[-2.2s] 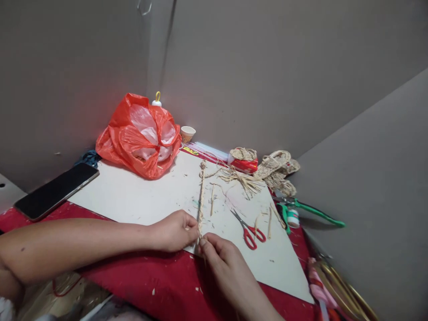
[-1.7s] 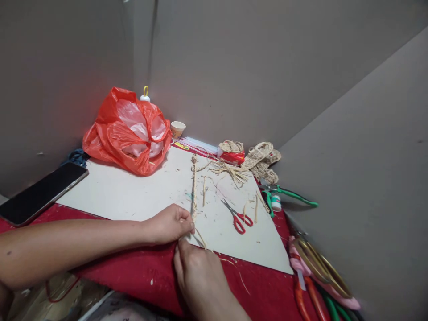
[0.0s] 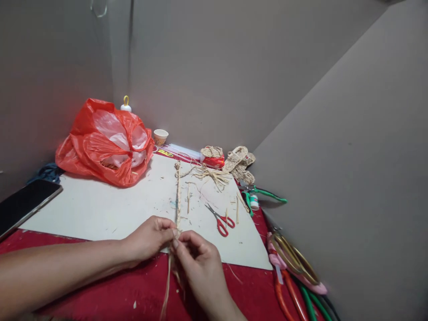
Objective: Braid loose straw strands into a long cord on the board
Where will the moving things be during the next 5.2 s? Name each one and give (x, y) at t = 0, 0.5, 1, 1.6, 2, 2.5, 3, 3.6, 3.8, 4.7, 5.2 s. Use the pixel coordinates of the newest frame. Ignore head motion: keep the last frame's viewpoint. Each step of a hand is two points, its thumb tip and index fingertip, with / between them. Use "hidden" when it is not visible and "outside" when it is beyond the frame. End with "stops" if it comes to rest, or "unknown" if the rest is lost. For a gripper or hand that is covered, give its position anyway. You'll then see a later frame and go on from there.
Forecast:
small red-handled scissors: (220, 220) (220, 220) (224, 223) (224, 239) (191, 253) (182, 248) (215, 220) (218, 225) stops
left hand: (185, 232)/(177, 241) (185, 230)/(173, 238) (185, 229)/(176, 238) (181, 230)/(175, 237) (181, 231)/(174, 236) (175, 235)/(175, 235) (179, 227)/(174, 233) stops
right hand: (175, 240)/(174, 249) (230, 208)/(224, 204) (233, 229)/(231, 231) (221, 246)/(225, 257) (186, 268)/(203, 266) (181, 254)/(193, 264) (212, 227)/(223, 236) (189, 234)/(183, 230) (173, 233)/(167, 238) (177, 230)/(182, 242) (174, 234)/(176, 247)

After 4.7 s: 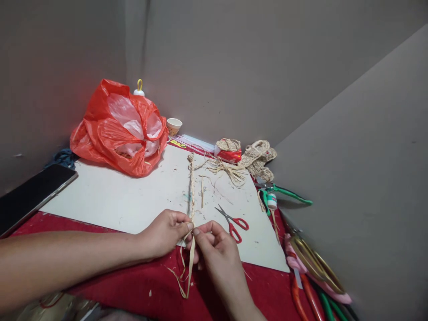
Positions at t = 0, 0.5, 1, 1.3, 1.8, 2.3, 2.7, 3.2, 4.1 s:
left hand: (201, 224)/(194, 238) (197, 223)/(193, 236) (198, 222)/(188, 236) (196, 220)/(188, 235) (195, 214)/(191, 220) (192, 220)/(194, 227) (187, 225)/(186, 235) (193, 242)/(194, 235) (198, 225)/(192, 239)
right hand: (194, 225)/(198, 237) (190, 229)/(191, 242) (193, 228)/(187, 233) (193, 229)/(193, 242) (191, 222)/(189, 238) (192, 221)/(193, 240) (190, 223)/(197, 240) stops

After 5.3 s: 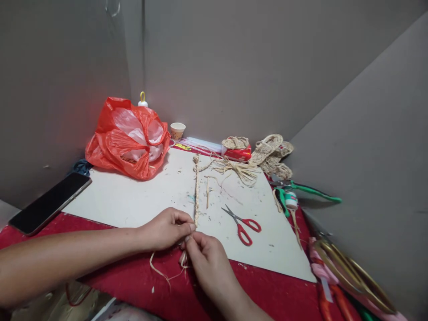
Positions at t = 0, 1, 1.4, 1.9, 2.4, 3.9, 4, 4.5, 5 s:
left hand: (199, 228)/(192, 241) (192, 227)/(191, 237) (187, 230)/(193, 243) (192, 227)/(190, 230) (194, 218)/(183, 231) (200, 219)/(201, 241) (198, 225)/(196, 249) (191, 225)/(193, 231) (186, 224)/(189, 236)
right hand: (186, 235)/(185, 254) (186, 224)/(191, 240) (186, 228)/(190, 242) (187, 228)/(189, 241) (187, 227)/(190, 243) (195, 224)/(195, 241) (196, 224)/(196, 238) (190, 224)/(191, 239) (189, 225)/(192, 241)

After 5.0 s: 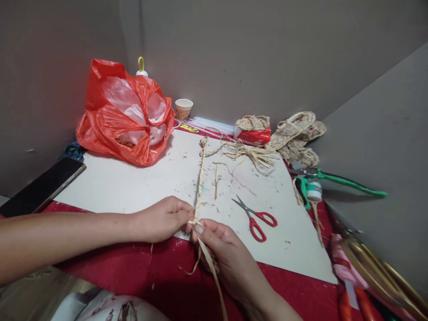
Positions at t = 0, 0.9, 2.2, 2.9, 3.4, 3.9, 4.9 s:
braided straw cord: (199, 185) (202, 184) (206, 190) (204, 190) (202, 188) (207, 190) (203, 194)
left hand: (190, 220)/(192, 236) (202, 225)/(192, 239) (211, 238)/(199, 251) (214, 236)/(200, 246) (190, 233)/(190, 247) (196, 236)/(196, 245) (200, 232)/(189, 245)
right hand: (194, 223)/(197, 240) (194, 227)/(190, 240) (196, 243)/(193, 255) (203, 226)/(198, 239) (195, 224)/(199, 244) (199, 227)/(209, 248) (198, 236)/(196, 244)

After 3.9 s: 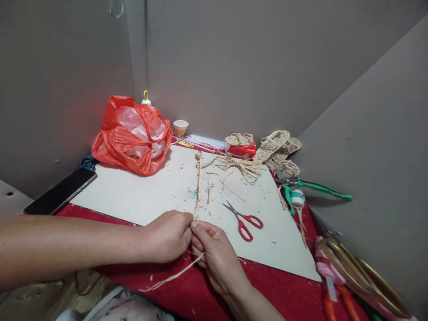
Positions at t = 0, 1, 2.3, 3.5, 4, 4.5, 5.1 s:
braided straw cord: (199, 190) (195, 192) (214, 197) (208, 189) (204, 191) (207, 195) (211, 194)
loose straw strand: hidden hidden hidden hidden hidden (250, 161) (264, 146)
left hand: (190, 228)/(190, 236) (192, 222)/(184, 234) (267, 156)/(261, 155) (281, 107)/(282, 107) (239, 139)/(236, 142) (256, 159)/(249, 155) (306, 112)/(297, 117)
right hand: (192, 217)/(200, 237) (191, 225)/(190, 234) (209, 228)/(208, 231) (203, 225)/(202, 230) (197, 221)/(194, 231) (199, 223)/(198, 230) (205, 226)/(204, 229)

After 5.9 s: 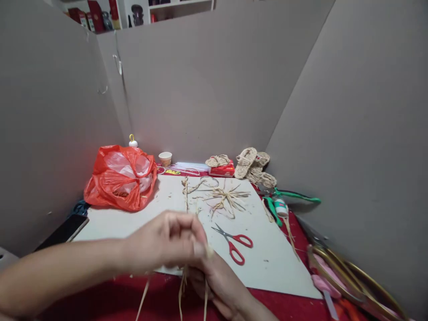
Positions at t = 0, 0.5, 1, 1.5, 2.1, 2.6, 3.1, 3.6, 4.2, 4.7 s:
braided straw cord: (187, 203) (186, 220) (185, 217) stops
loose straw strand: (146, 290) (142, 282) (140, 276) (139, 273) (144, 269) (141, 269) (165, 273) (165, 278) (169, 277) (165, 279)
right hand: (181, 255)/(184, 265) (183, 252)/(183, 262) (183, 252)/(182, 263) (182, 251)/(182, 263) (181, 250)/(180, 264) (181, 251)/(182, 265) (181, 250)/(187, 267) (179, 255)/(176, 268) (178, 254)/(176, 270) (176, 256)/(179, 273)

